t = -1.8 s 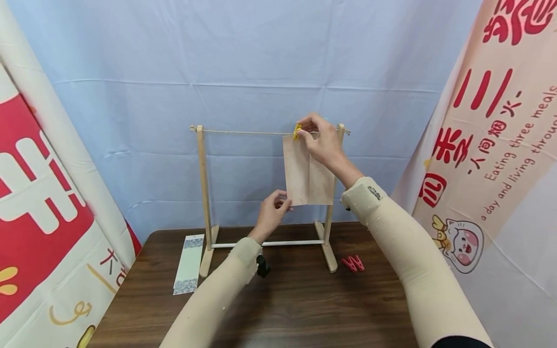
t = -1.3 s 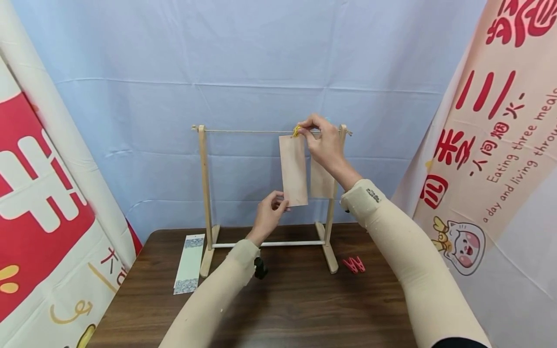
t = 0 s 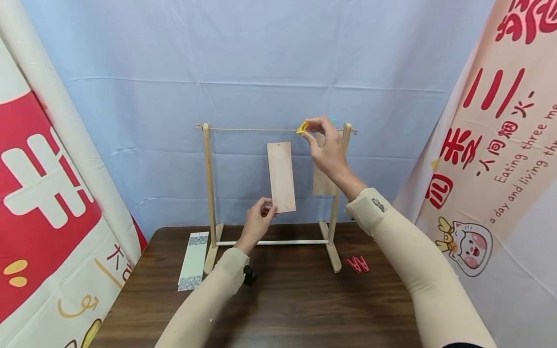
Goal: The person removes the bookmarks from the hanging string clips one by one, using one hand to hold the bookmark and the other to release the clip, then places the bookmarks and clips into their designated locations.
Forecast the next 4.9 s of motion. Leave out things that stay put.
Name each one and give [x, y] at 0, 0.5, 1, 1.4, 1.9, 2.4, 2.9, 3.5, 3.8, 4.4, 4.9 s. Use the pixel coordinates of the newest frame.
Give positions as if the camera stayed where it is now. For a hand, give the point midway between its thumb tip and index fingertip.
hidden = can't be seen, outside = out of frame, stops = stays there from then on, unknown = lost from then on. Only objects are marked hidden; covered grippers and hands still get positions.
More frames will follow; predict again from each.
pale pink paper bookmark: [281, 178] [275, 181] [271, 184] [269, 187] [265, 190] [265, 193] [262, 197] [259, 202] [257, 205] [253, 211] [251, 217]
yellow clothespin: [302, 128] [303, 133] [303, 142] [305, 150] [306, 158] [307, 163] [309, 169] [310, 177] [310, 181] [310, 188] [310, 196]
left hand: [284, 205] [278, 208] [274, 211] [271, 214] [268, 216] [267, 219] [265, 223] [261, 228] [260, 230] [256, 237] [254, 243]
right hand: [310, 128] [311, 133] [310, 139] [310, 147] [311, 156] [313, 161] [314, 168] [315, 176] [316, 179] [316, 187] [316, 195]

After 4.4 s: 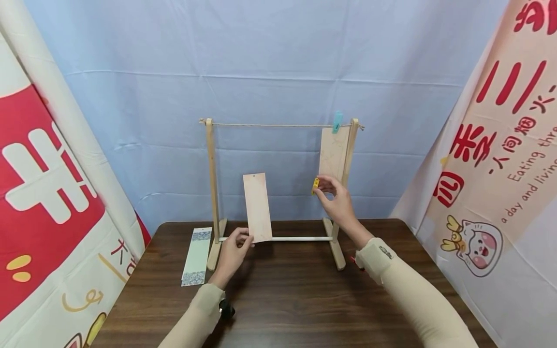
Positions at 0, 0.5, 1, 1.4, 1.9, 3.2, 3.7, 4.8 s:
pale pink paper bookmark: [257, 208] [255, 213] [252, 217] [249, 222] [245, 227] [215, 234] [205, 236] [188, 243]
yellow clothespin: [315, 186] [316, 194] [318, 202] [321, 207] [323, 214] [337, 228] [349, 235] [358, 242]
left hand: [259, 234] [258, 240] [254, 244] [250, 249] [245, 254] [215, 262] [204, 264] [186, 272]
right hand: [321, 184] [321, 192] [324, 200] [327, 206] [330, 211] [345, 225] [356, 230] [363, 241]

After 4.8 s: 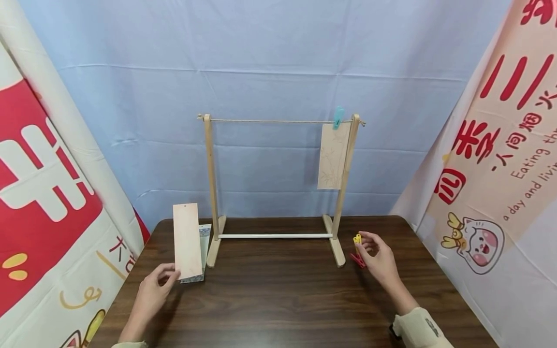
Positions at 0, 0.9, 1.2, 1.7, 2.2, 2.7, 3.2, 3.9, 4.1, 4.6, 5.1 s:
pale pink paper bookmark: [187, 241] [191, 246] [192, 248] [192, 249] [193, 250] [195, 253] [196, 256] stops
yellow clothespin: [358, 240] [362, 251] [363, 255] [364, 262] [365, 265] [366, 267] [365, 269] [366, 271] [366, 271] [365, 271] [368, 276]
right hand: [363, 239] [368, 250] [370, 254] [371, 262] [372, 265] [372, 266] [371, 268] [372, 269] [372, 269] [372, 268] [370, 257]

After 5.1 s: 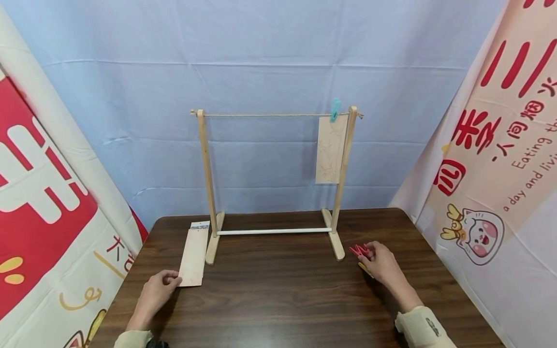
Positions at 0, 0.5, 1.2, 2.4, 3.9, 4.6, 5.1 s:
pale pink paper bookmark: [194, 257] [195, 259] [190, 268] stops
left hand: [187, 275] [187, 276] [188, 272] [206, 257] [233, 227] [250, 216] [261, 208]
right hand: [369, 251] [363, 240] [357, 226] [354, 206] [351, 178] [349, 166] [348, 156]

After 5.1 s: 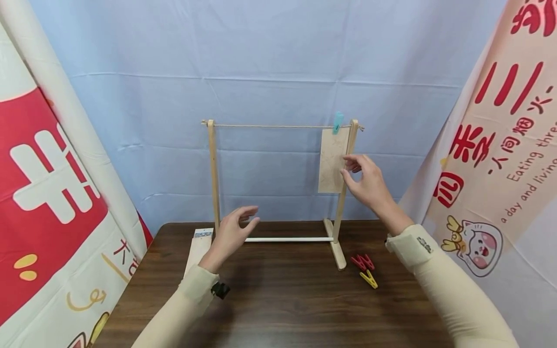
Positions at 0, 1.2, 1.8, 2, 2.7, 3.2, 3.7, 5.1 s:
left hand: [265, 214] [289, 202] [300, 200] [303, 198] [314, 196] [320, 195] [322, 192] [328, 201]
right hand: [349, 165] [353, 144] [355, 132] [355, 129] [354, 122] [352, 121] [345, 118] [344, 116]

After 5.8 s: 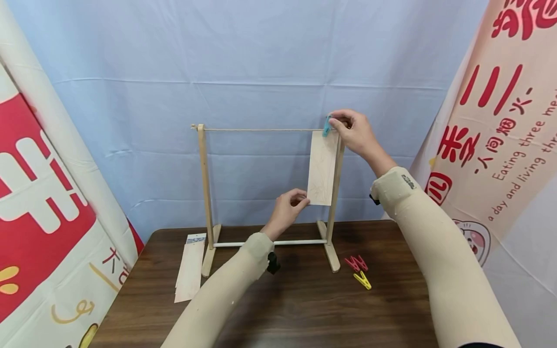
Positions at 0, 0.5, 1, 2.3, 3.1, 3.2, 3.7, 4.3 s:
beige paper bookmark: [323, 168] [322, 169] [315, 171] [299, 179] [291, 183] [290, 183] [283, 188] [276, 192]
light blue clothespin: [327, 128] [327, 128] [328, 126] [325, 122] [324, 125] [324, 126] [322, 136] [323, 148]
left hand: [317, 199] [315, 200] [309, 202] [295, 210] [288, 214] [287, 215] [281, 219] [276, 223]
right hand: [336, 119] [336, 119] [335, 117] [335, 116] [334, 121] [334, 123] [333, 133] [332, 145]

